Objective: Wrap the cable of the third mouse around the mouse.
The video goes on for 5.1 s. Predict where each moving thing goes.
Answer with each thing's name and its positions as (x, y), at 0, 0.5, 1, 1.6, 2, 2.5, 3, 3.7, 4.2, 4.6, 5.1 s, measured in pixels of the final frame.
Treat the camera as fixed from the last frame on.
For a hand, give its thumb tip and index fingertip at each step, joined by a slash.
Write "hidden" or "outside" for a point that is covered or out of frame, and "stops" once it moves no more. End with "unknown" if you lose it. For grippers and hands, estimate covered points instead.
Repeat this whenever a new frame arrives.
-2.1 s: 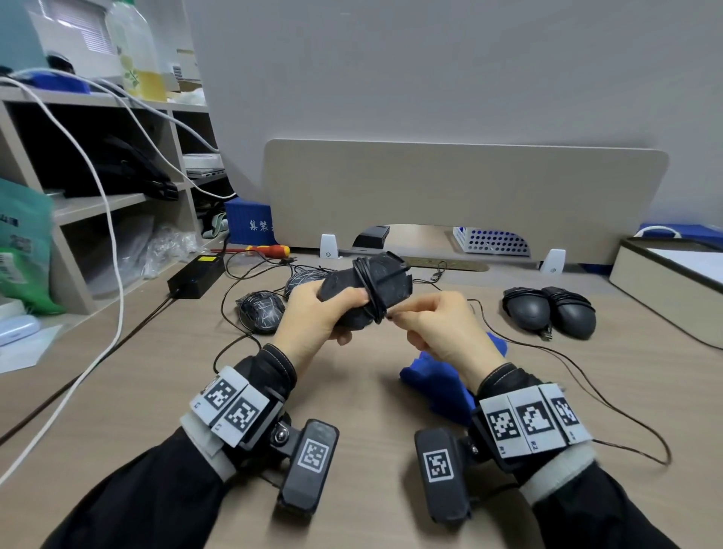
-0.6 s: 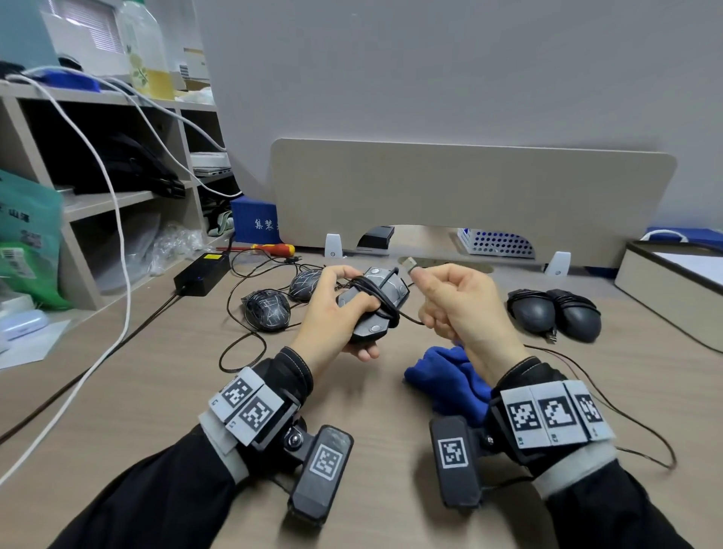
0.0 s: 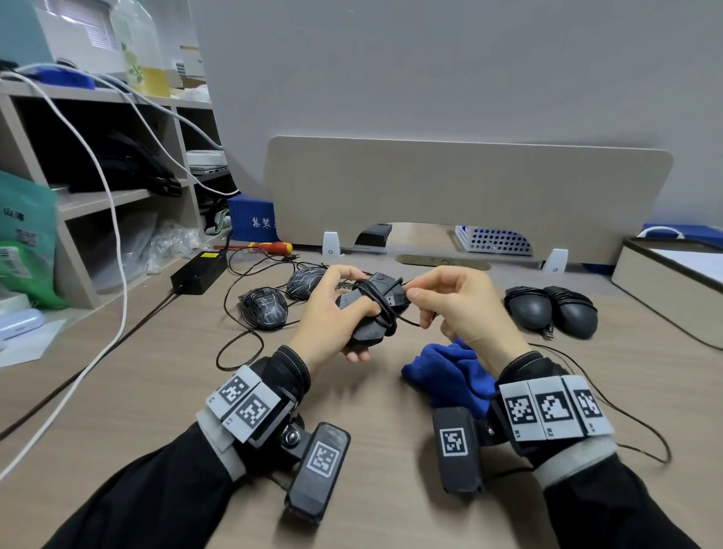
left hand: (372, 306)/(362, 281) (371, 305)/(361, 281) (377, 302)/(365, 278) (374, 305)/(377, 288) (380, 312)/(384, 295) (381, 314)/(388, 293) (358, 299)/(366, 286) (363, 296)/(366, 286) (363, 299)/(367, 286) (374, 305)/(380, 290) (378, 304)/(383, 291)
right hand: (414, 293)/(409, 294) (413, 288)/(409, 291) (414, 286)/(410, 290) (418, 288)/(410, 286) (420, 277)/(418, 267) (404, 292)/(404, 292) (431, 286)/(408, 271) (410, 270)/(396, 264) (414, 288)/(408, 270) (403, 293)/(405, 296) (403, 299)/(405, 300)

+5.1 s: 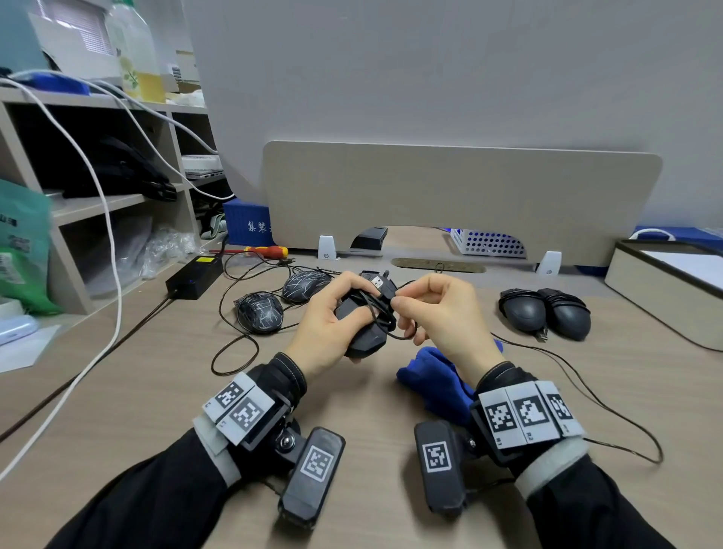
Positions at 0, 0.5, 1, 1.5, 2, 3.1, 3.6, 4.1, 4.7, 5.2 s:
black mouse with wrapped cable: (366, 316) (372, 326) (377, 339) (368, 324) (335, 309) (352, 312) (363, 317) (483, 291) (523, 281) (476, 292)
left hand: (372, 308)/(377, 295) (377, 315)/(374, 302) (384, 329)/(374, 301) (372, 312)/(355, 293) (334, 299)/(333, 298) (355, 306)/(353, 296) (370, 308)/(367, 305) (486, 268)/(493, 281) (491, 329)/(498, 338) (448, 313)/(440, 320)
right hand: (397, 302)/(400, 303) (397, 296)/(395, 297) (383, 306)/(379, 290) (399, 282)/(404, 277) (384, 309)/(374, 319) (411, 313)/(410, 316) (418, 351)/(404, 349) (478, 265)/(477, 262) (513, 263)/(522, 274) (466, 279)/(480, 282)

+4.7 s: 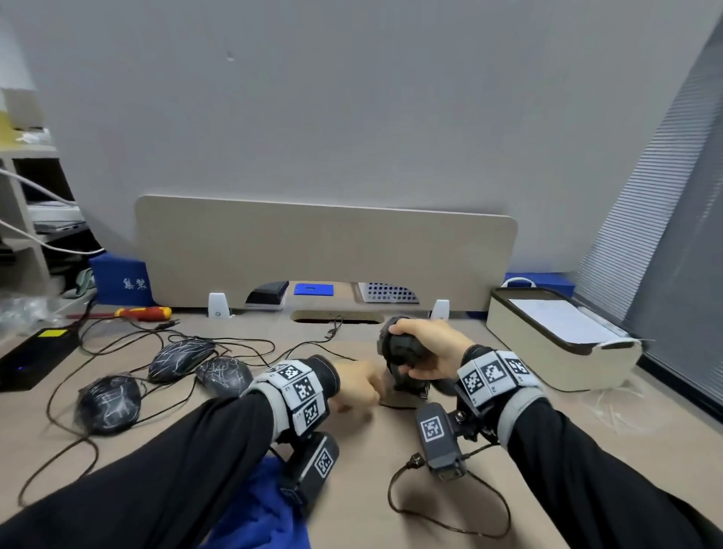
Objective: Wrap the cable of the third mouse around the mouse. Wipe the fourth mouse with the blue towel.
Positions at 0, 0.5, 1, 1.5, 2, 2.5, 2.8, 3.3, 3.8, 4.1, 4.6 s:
black mouse with wrapped cable: (401, 345) (361, 357) (371, 381) (371, 375) (371, 377) (365, 377) stops
black mouse with white crack pattern: (224, 376) (224, 376) (224, 376) (224, 376) (224, 376) (224, 376) (224, 376) (208, 397) (188, 423) (175, 441) (235, 427)
blue towel: (260, 512) (260, 512) (260, 512) (260, 512) (260, 512) (260, 512) (249, 494) (268, 503) (260, 502) (260, 485) (280, 479)
left hand: (370, 399)/(379, 405) (328, 386)/(321, 393) (361, 391)/(379, 365) (372, 391)/(380, 365) (366, 379)/(371, 365) (210, 408)/(224, 403) (172, 413)/(179, 411) (255, 381)/(202, 354) (230, 402)/(202, 367) (195, 447)/(173, 399) (248, 436)/(267, 413)
right hand: (387, 331)/(399, 338) (347, 347)/(364, 346) (380, 374)/(384, 374) (381, 386)/(383, 392) (387, 377)/(385, 379) (192, 508)/(230, 465) (230, 428)/(232, 427) (273, 439)/(284, 441) (272, 435)/(287, 429) (273, 428)/(286, 426) (294, 393)/(296, 379)

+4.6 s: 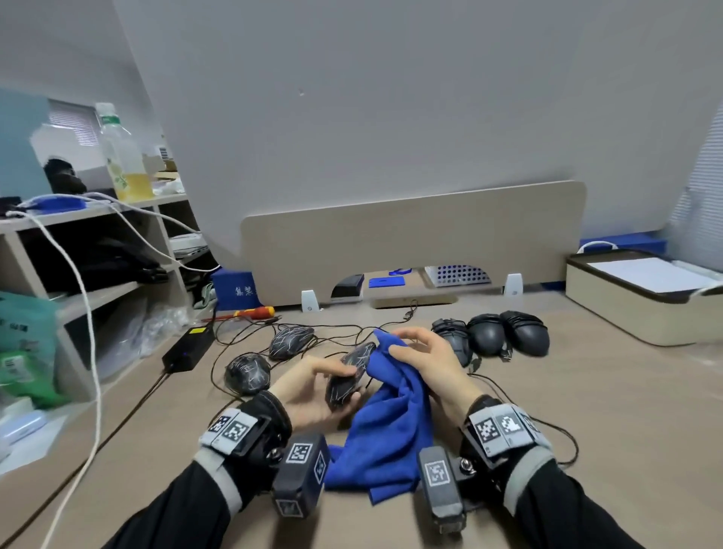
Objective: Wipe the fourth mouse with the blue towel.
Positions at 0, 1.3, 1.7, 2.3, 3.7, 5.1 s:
blue towel: (386, 428) (402, 418) (406, 406) (405, 417) (402, 430) (409, 423)
left hand: (361, 380)/(370, 369) (362, 364)/(381, 366) (367, 368)/(385, 369) (354, 344)/(383, 357) (352, 346)/(379, 371) (346, 347)/(371, 362)
right hand: (390, 352)/(389, 341) (376, 360)/(355, 347) (383, 339)/(377, 346) (362, 364)/(351, 345) (360, 393)/(348, 389) (371, 361)/(373, 364)

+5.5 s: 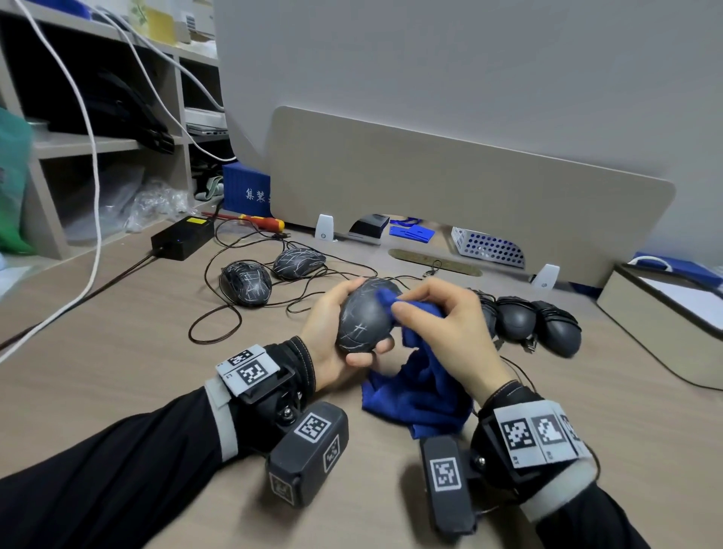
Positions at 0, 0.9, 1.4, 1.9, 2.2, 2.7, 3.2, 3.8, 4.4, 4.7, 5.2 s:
black mouse with white crack pattern: (366, 317) (389, 332) (374, 338) (379, 339) (375, 333) (366, 319) (363, 307) (368, 308) (370, 311) (369, 307) (360, 308)
blue towel: (418, 383) (432, 375) (424, 382) (425, 385) (422, 389) (421, 392) (418, 393) (415, 372) (417, 360) (418, 357) (419, 364)
left hand: (372, 281)/(398, 309) (398, 284)/(423, 321) (385, 295)/(408, 322) (383, 298)/(405, 324) (377, 294)/(397, 319) (367, 289)/(391, 314) (364, 270)/(387, 307) (364, 267)/(392, 298) (372, 269)/(398, 292) (372, 267)/(400, 290) (363, 269)/(391, 297)
right hand: (398, 310)/(401, 315) (424, 285)/(425, 286) (391, 313)/(392, 312) (391, 309)/(391, 309) (383, 318)/(380, 314) (381, 325)/(379, 323) (366, 331)/(367, 329) (392, 281)/(392, 283) (412, 291)/(407, 274) (414, 287)/(418, 263) (384, 303)/(388, 296)

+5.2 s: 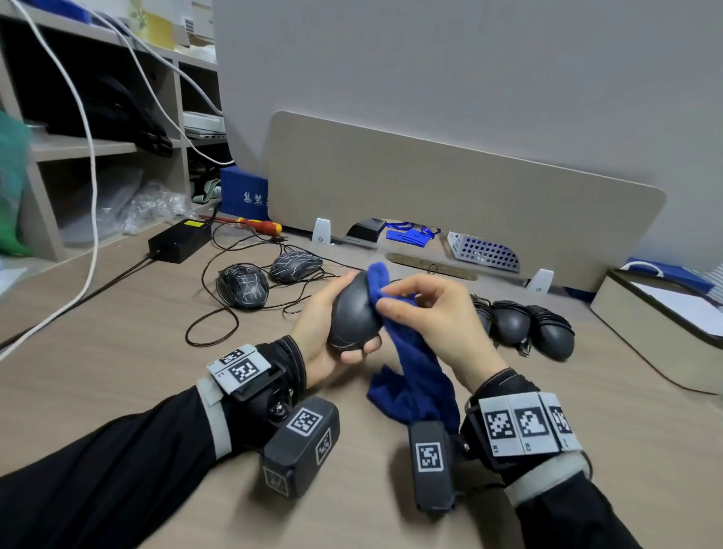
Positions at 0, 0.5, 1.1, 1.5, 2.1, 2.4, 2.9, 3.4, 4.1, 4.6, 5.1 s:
black mouse with white crack pattern: (356, 312) (361, 309) (353, 314) (334, 301) (333, 300) (322, 280) (329, 289) (335, 298) (338, 292) (332, 299) (329, 302)
blue towel: (415, 368) (411, 347) (403, 336) (393, 337) (392, 340) (372, 355) (372, 351) (390, 339) (413, 303) (385, 329) (384, 332)
left hand: (360, 274)/(387, 302) (354, 271)/(385, 291) (350, 272)/(372, 290) (330, 263)/(357, 280) (326, 261)/(353, 280) (316, 296)/(319, 285) (324, 292)/(326, 290) (322, 272)/(330, 282) (327, 260)/(363, 276) (339, 264)/(356, 277) (336, 260)/(355, 276)
right hand: (380, 307)/(384, 300) (381, 271)/(380, 273) (357, 278)/(358, 282) (341, 274)/(342, 274) (337, 288)/(341, 285) (315, 325)/(304, 320) (316, 316)/(313, 306) (344, 286)/(344, 281) (399, 229)/(396, 219) (358, 271)/(359, 265) (351, 268)/(349, 267)

